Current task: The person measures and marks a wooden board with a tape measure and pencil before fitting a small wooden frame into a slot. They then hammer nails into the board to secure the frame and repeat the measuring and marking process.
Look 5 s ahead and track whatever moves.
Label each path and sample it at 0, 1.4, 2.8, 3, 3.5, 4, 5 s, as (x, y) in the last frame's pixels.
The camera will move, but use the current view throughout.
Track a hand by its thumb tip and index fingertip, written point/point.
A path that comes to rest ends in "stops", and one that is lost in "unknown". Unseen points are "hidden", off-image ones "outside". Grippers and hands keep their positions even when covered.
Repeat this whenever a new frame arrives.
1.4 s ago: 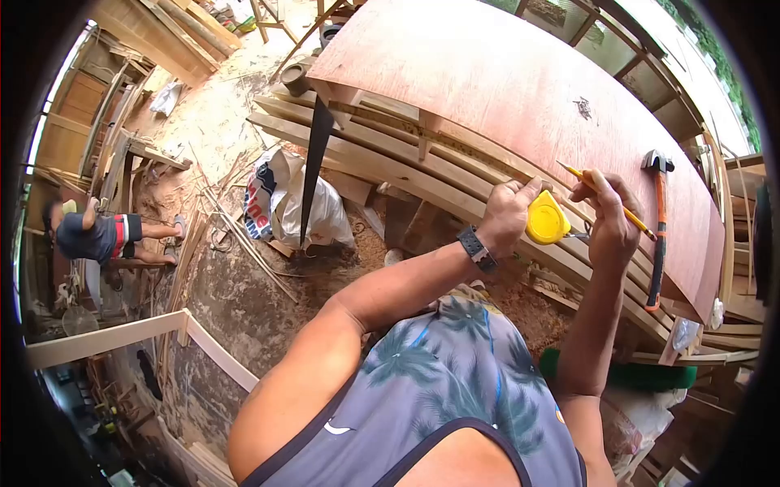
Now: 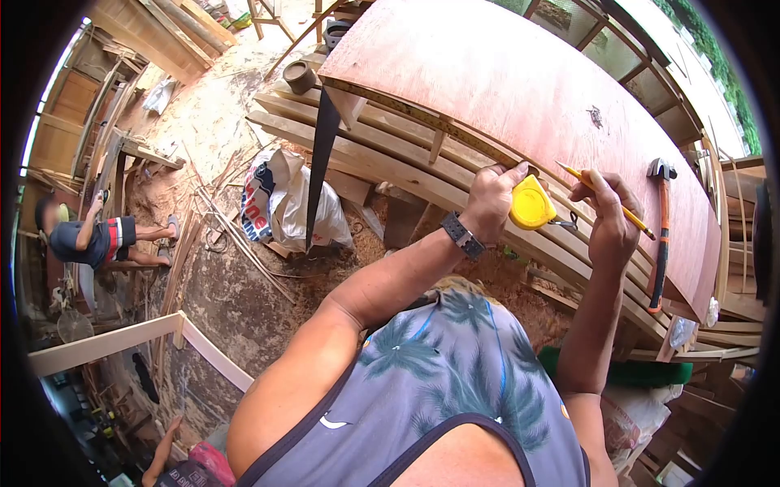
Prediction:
yellow tape measure: (531, 205) (507, 243) (428, 173) (386, 69) (382, 60) (363, 69) (494, 78)
yellow pencil: (607, 200) (636, 202) (684, 217) (685, 223) stops
small wood-framed plywood panel: hidden hidden (737, 246) (737, 246) (737, 246) (723, 220) (751, 253)
small wood-framed plywood panel: hidden hidden (716, 194) (716, 194) (716, 194) (716, 194) (742, 233)
left hand: (521, 164)/(532, 175) (515, 201)/(523, 210) (607, 211)/(597, 199) (537, 102)/(519, 87) (494, 78)/(477, 49) (513, 89)/(492, 65) (684, 202)/(684, 179)
right hand: (600, 179)/(583, 174) (660, 176)/(620, 172) (691, 237)/(690, 224) (693, 244)/(693, 233) (716, 244)/(719, 240) (721, 241)/(714, 246) (743, 279)/(744, 271)

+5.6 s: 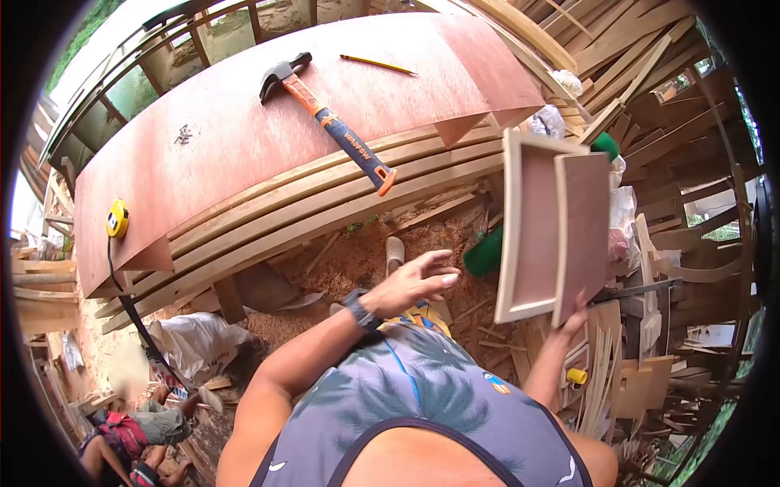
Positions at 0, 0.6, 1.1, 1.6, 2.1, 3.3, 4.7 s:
small wood-framed plywood panel: (584, 234) (416, 233) (388, 192) (423, 194) (387, 272) (279, 327) (283, 312)
small wood-framed plywood panel: (531, 226) (347, 258) (327, 209) (344, 189) (341, 179) stops
left hand: (451, 279)/(451, 255) (350, 277)/(351, 269) (313, 198)/(311, 190) (328, 172)/(321, 179) (317, 256)/(304, 208) (230, 300)/(228, 264) (237, 283)/(247, 280)
right hand: (581, 294)/(580, 279) (461, 274)/(450, 265) (416, 218)/(405, 215) (444, 226)/(427, 221) (441, 328)/(425, 307) (378, 325)/(352, 342) (398, 355)/(405, 295)

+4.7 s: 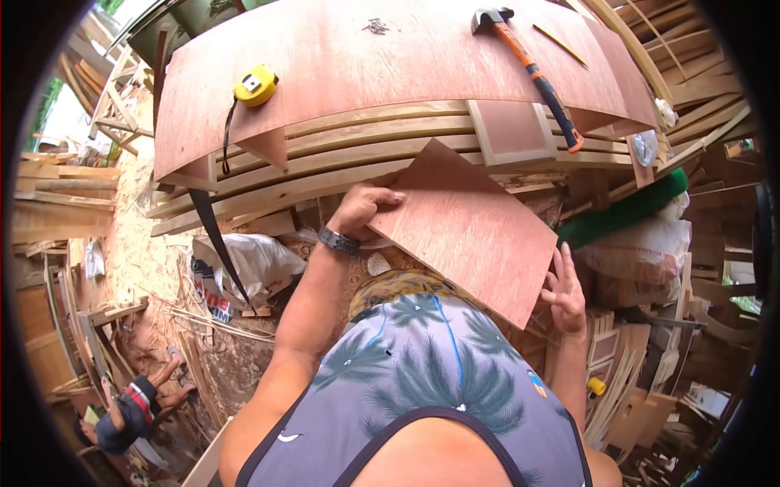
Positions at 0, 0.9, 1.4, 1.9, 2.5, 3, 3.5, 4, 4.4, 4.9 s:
small wood-framed plywood panel: (466, 231) (426, 203) (426, 206) (393, 172) (377, 136) (373, 114) (370, 109) stops
left hand: (393, 194)/(401, 194) (329, 116)/(338, 108) (329, 103)/(338, 95) (332, 102)/(338, 94) (331, 103)/(342, 95) (331, 102)/(344, 94) (331, 103)/(342, 92) (330, 104)/(339, 93) stops
right hand: (553, 295)/(561, 244) (455, 288)/(457, 267) (449, 291)/(449, 285) (398, 221)/(400, 218) (368, 156)/(374, 154) (355, 118)/(375, 106) stops

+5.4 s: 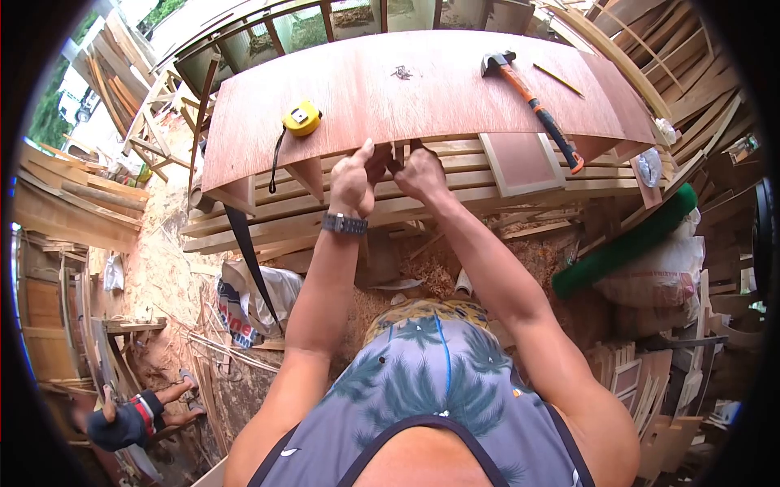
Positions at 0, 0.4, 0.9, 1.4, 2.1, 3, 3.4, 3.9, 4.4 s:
claw hammer with orange and black handle: (535, 106) (533, 103) (533, 103) (538, 100) (508, 191) (487, 188) (479, 177) (487, 174) (495, 200)
left hand: (365, 145)/(373, 143) (388, 83)/(384, 85) (390, 73)/(382, 73) (379, 75)/(377, 79) (393, 132)/(396, 130) (395, 130)/(396, 128) (396, 132)/(396, 131) (392, 137)/(390, 120) (391, 141)/(390, 127)
right hand: (388, 167)/(409, 159) (563, 142)/(563, 113) (553, 147)/(557, 115) (559, 131)/(564, 109) (497, 229)/(496, 211) (490, 202)/(474, 151) (478, 186)/(457, 143) (484, 182)/(468, 138) (503, 215)/(484, 167)

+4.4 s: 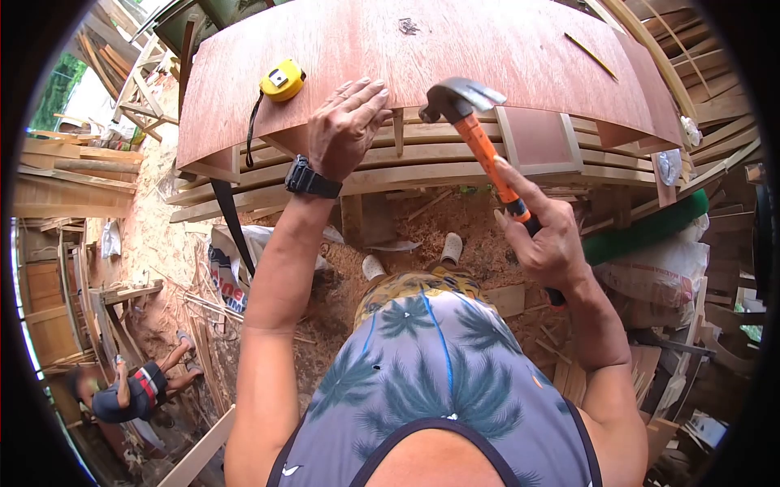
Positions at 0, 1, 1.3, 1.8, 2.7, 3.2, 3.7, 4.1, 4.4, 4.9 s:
claw hammer with orange and black handle: (509, 198) (485, 197) (497, 162) (487, 150) (455, 154) (483, 138) hidden hidden hidden hidden
left hand: (387, 109)/(387, 92) (392, 113)/(385, 92) (388, 112)/(384, 93) (390, 110)/(384, 94) (391, 114)/(357, 64) (388, 108)/(369, 71) (411, 181)/(399, 174) (483, 346)/(481, 347) (517, 333)/(513, 342) (468, 313)/(462, 316)
right hand: (516, 218)/(500, 159) (502, 226)/(485, 170) (501, 190)/(488, 123) (491, 176)/(483, 109) (480, 182)/(454, 117) (500, 160)/(484, 103) (462, 94)/(448, 59) (416, 107)/(394, 82) (426, 106)/(403, 86) (527, 294)/(502, 292)

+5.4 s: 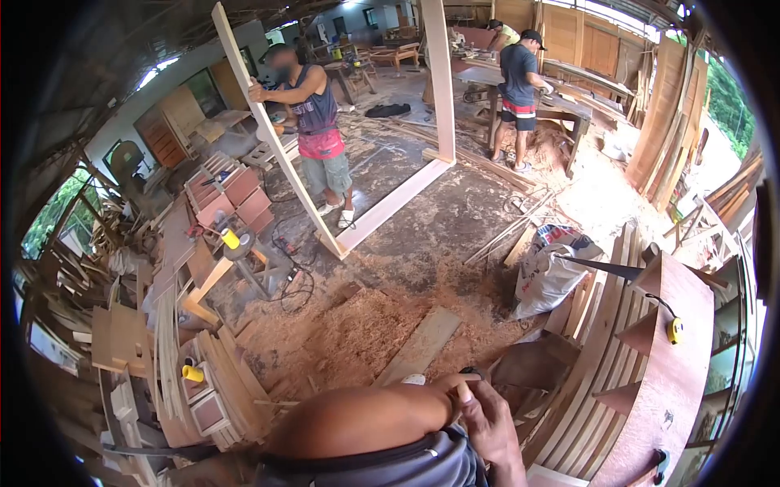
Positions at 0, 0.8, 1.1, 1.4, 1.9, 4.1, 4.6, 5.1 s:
left hand: (474, 406)/(466, 405) (518, 378)/(539, 387) (496, 371)/(527, 365) (444, 386)/(472, 373) (402, 367)/(421, 378) (522, 397)/(527, 395) (533, 474)/(528, 463) (504, 474)/(504, 469)
right hand: (464, 391)/(459, 390) (486, 389)/(485, 397) (484, 384)/(478, 388) (476, 384)/(472, 384) (453, 378)/(452, 376) outside outside (518, 483)/outside

